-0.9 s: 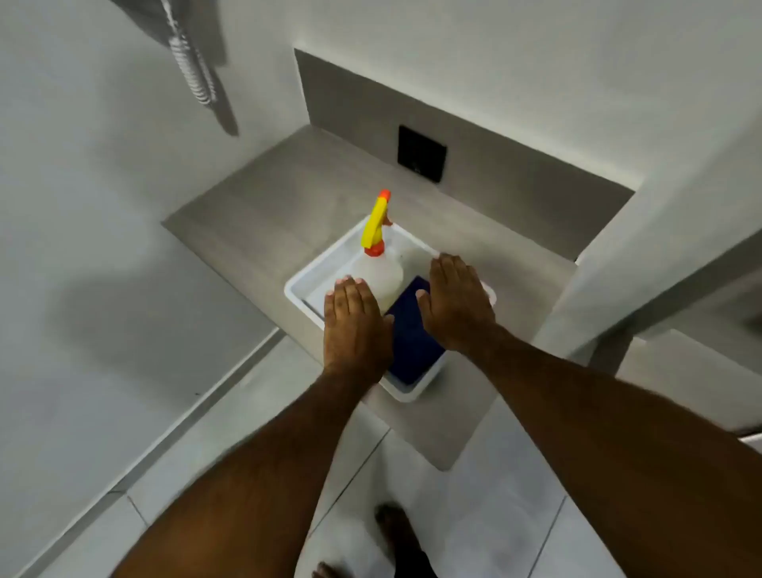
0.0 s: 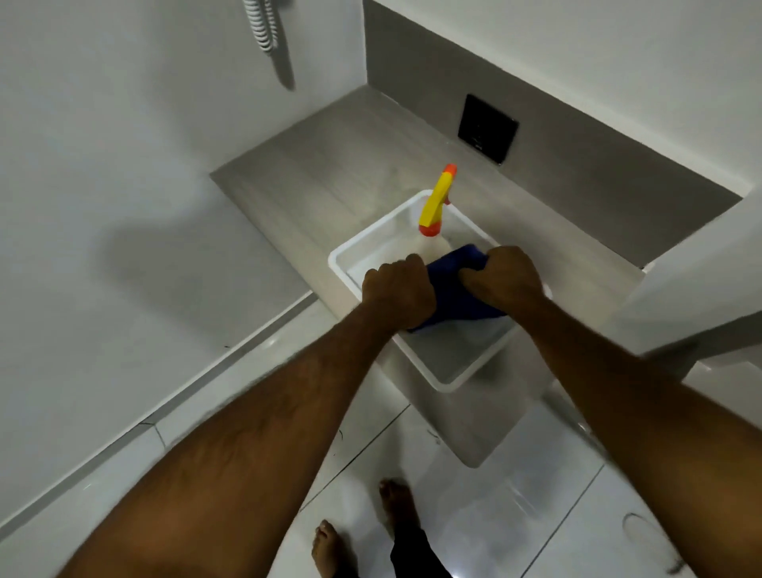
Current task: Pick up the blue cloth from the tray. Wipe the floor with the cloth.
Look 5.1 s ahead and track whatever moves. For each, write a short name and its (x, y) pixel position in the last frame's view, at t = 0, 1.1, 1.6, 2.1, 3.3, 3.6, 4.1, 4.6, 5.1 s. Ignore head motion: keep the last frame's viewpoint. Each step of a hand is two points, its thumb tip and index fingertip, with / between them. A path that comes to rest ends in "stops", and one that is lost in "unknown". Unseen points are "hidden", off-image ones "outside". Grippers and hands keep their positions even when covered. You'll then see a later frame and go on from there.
blue cloth: (454, 290) (239, 400) (324, 413) (329, 432) (297, 418) (318, 428) (334, 425) (329, 429) (331, 410)
left hand: (428, 284)/(417, 280) (195, 401)/(184, 392) (284, 471)/(265, 454) (294, 485)/(264, 458) stops
right hand: (464, 273)/(481, 279) (258, 401)/(243, 394) (328, 419)/(326, 405) (328, 453)/(318, 427) (297, 429)/(289, 413) (325, 436)/(307, 424) (353, 435)/(327, 424) (339, 443)/(317, 432) (339, 424)/(322, 406)

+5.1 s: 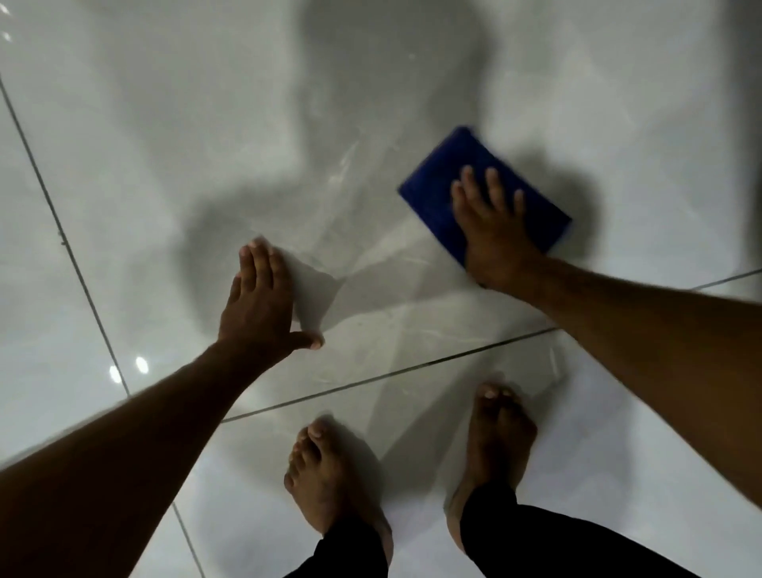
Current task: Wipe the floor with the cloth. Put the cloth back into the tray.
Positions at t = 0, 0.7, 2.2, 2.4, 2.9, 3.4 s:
blue cloth: (482, 209) (436, 310) hidden hidden hidden hidden
left hand: (324, 348)/(269, 249) (386, 317)/(371, 300) unknown
right hand: (476, 252)/(456, 187) (463, 327)/(493, 282) unknown

